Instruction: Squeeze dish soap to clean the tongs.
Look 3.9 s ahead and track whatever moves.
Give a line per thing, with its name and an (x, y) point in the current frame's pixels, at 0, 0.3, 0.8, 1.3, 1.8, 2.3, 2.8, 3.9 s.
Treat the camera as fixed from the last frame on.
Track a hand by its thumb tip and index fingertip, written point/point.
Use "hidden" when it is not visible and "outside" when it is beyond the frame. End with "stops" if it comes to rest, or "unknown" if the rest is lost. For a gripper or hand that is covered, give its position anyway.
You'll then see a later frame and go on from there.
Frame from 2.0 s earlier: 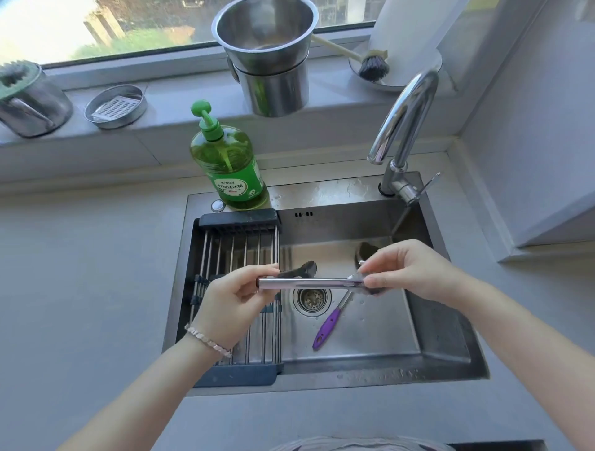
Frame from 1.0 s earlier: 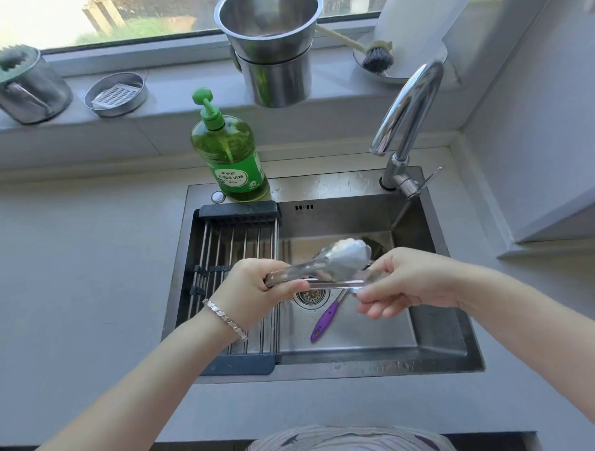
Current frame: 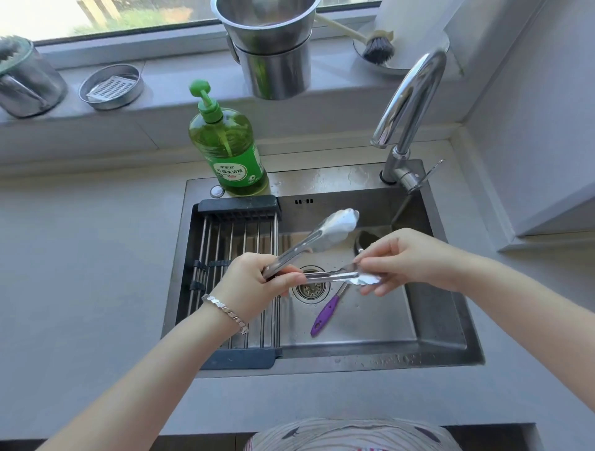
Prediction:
metal tongs: (314, 260) (302, 247) (300, 239) (279, 238) (235, 210) (236, 192) stops
left hand: (303, 273)/(305, 278) (300, 256)/(298, 277) (302, 247)/(309, 256) (280, 237)/(288, 250) (238, 233)/(239, 241) (236, 210)/(236, 215) (236, 208)/(235, 215) (240, 213)/(237, 219)
right hand: (358, 266)/(349, 272) (327, 298)/(339, 258) (300, 302)/(307, 262) (298, 289)/(302, 259) (231, 124)/(240, 156) (195, 86)/(196, 102) (197, 86)/(198, 99) (204, 79)/(197, 121)

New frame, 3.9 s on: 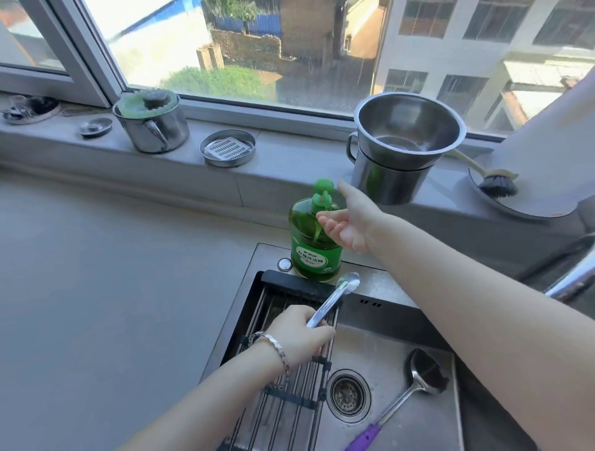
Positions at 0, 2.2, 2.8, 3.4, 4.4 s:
metal tongs: (328, 305) (437, 437) (424, 417) (431, 435) (435, 450)
left hand: (330, 328)/(326, 334) outside outside (390, 445)/outside outside
right hand: (334, 182)/(315, 218) outside/(433, 383) outside/(436, 408) outside/(437, 425) outside/(472, 369)

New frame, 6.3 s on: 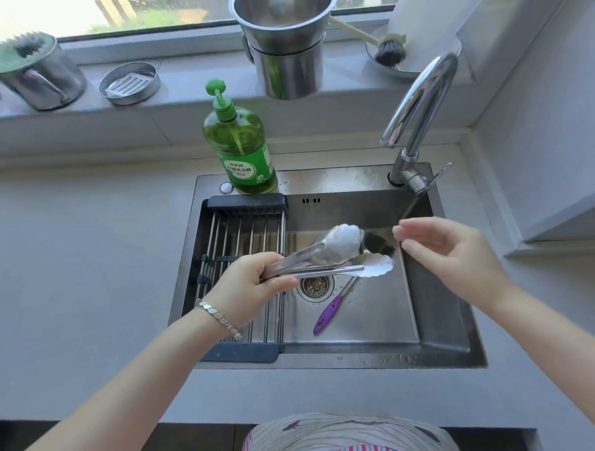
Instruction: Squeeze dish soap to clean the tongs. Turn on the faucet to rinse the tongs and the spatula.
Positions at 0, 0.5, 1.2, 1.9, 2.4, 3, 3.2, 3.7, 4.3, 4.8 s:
metal tongs: (323, 261) (323, 266) (325, 241) (358, 204) (372, 207) (348, 220) (339, 226) (328, 231) (383, 201) (367, 208)
left hand: (297, 274)/(291, 280) (305, 283)/(301, 284) (319, 280)/(326, 281) (354, 215)/(349, 228) (363, 217)/(351, 228) (338, 235)/(329, 246) (327, 244)/(315, 255) (320, 251)/(313, 265) (386, 179)/(375, 204) (366, 174)/(362, 202)
right hand: (399, 243)/(392, 229) (373, 287)/(357, 274) (314, 307)/(318, 274) (437, 154)/(428, 187) (446, 169)/(433, 183) (395, 189)/(371, 198) (369, 195)/(352, 196) (348, 199)/(344, 201) (400, 209)/(401, 215) (380, 228)/(375, 239)

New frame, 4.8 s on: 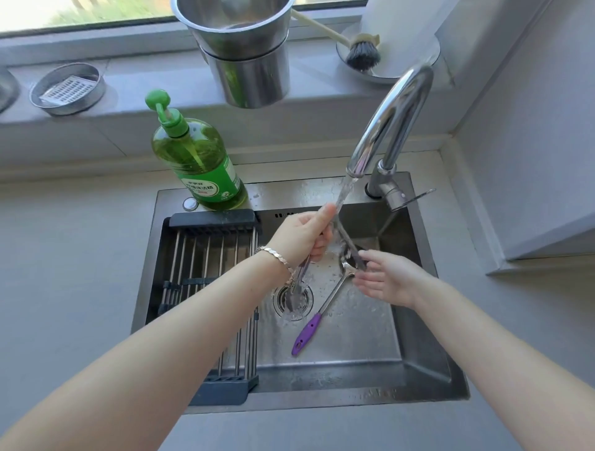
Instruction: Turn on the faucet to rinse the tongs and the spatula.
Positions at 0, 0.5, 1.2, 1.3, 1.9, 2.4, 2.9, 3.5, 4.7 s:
metal tongs: (335, 242) (322, 268) (347, 230) (325, 231) (346, 234) (281, 281) (258, 285) (284, 240) (241, 258)
metal spatula with purple handle: (332, 295) (332, 295) (332, 295) (332, 295) (332, 295) (332, 295) (337, 293) (336, 268) (303, 245)
left hand: (334, 202)/(328, 236) (339, 244)/(344, 252) (311, 232)/(296, 255) (291, 230)/(284, 258) (347, 236)/(342, 243) (287, 262)/(287, 267) (267, 267)/(267, 269) (311, 213)/(312, 225) (240, 183)/(253, 205)
right hand: (353, 254)/(349, 265) (332, 209)/(319, 227) (372, 198)/(363, 209) (342, 201)/(338, 212) (349, 205)/(340, 212) (322, 324)/(315, 310) (330, 331)/(327, 315) (324, 272)/(315, 263) (282, 241)/(276, 239)

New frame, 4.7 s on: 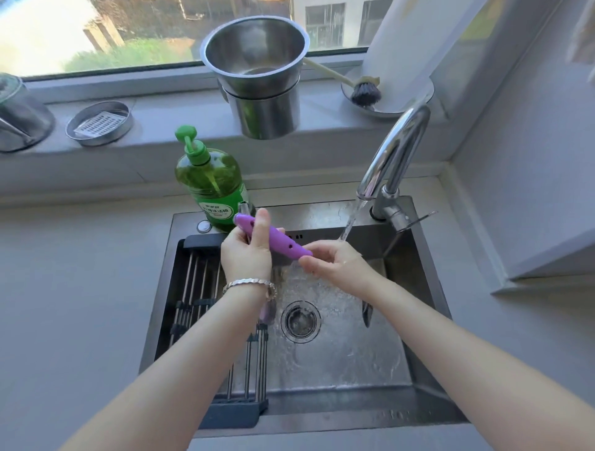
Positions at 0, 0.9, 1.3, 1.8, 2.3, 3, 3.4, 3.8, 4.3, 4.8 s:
metal tongs: (260, 274) (272, 289) (212, 289) (206, 303) (206, 220) (243, 323) (307, 328) (317, 308) (323, 240) (317, 234)
metal spatula with purple handle: (316, 263) (315, 270) (254, 265) (245, 284) (268, 299) (286, 293) (356, 283) (369, 277) (346, 304) (333, 296)
left hand: (260, 205)/(271, 226) (228, 238)/(250, 250) (155, 251)/(179, 260) (150, 264)/(180, 270) (198, 230)/(236, 237) (217, 274)/(207, 294) (283, 274)/(285, 289) (299, 256)/(294, 268) (366, 246)/(352, 256) (367, 245)/(337, 245)
right hand: (296, 259)/(291, 257) (293, 302)/(302, 254) (343, 274)/(356, 247) (306, 269)/(322, 248) (332, 341)/(320, 346) (377, 283)/(376, 270) (443, 273)/(449, 262) (458, 281)/(463, 270) (363, 318)/(375, 295) (327, 287)/(319, 260)

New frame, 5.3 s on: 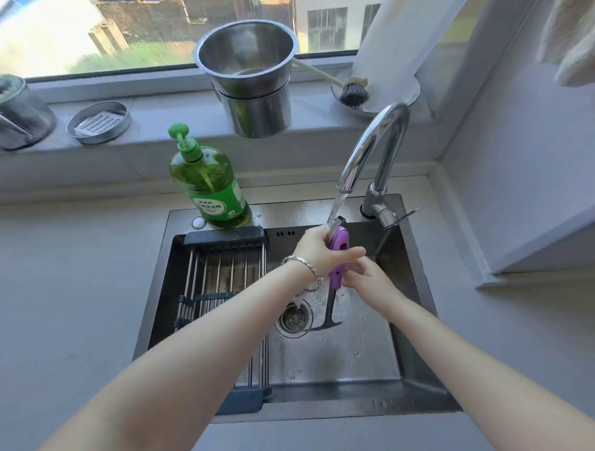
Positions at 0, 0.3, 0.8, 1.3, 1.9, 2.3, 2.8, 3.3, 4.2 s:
metal tongs: (333, 228) (337, 223) (306, 219) (298, 227) (342, 280) (315, 313) (266, 308) (223, 327) (207, 329)
metal spatula with purple handle: (334, 282) (340, 279) (323, 276) (319, 279) (350, 309) (398, 331) (371, 338) (286, 316) (222, 316)
steel drying rack with dark ends: (221, 313) (221, 313) (221, 313) (221, 313) (221, 313) (221, 313) (221, 313) (221, 313) (205, 313)
left hand: (367, 249)/(344, 251) (354, 238)/(338, 242) (334, 237)/(319, 244) (329, 241)/(314, 247) (381, 321)/(350, 296) (320, 284)/(320, 315) (290, 311)/(284, 319) (223, 347)/(224, 338) (176, 333)/(190, 303)
right hand: (348, 276)/(330, 260) (388, 288)/(372, 277) (395, 223)/(408, 215) (385, 233)/(395, 222) (340, 302)/(333, 308) (392, 343)/(401, 348) (379, 360)/(385, 368) (290, 342)/(295, 351) (228, 343)/(231, 355)

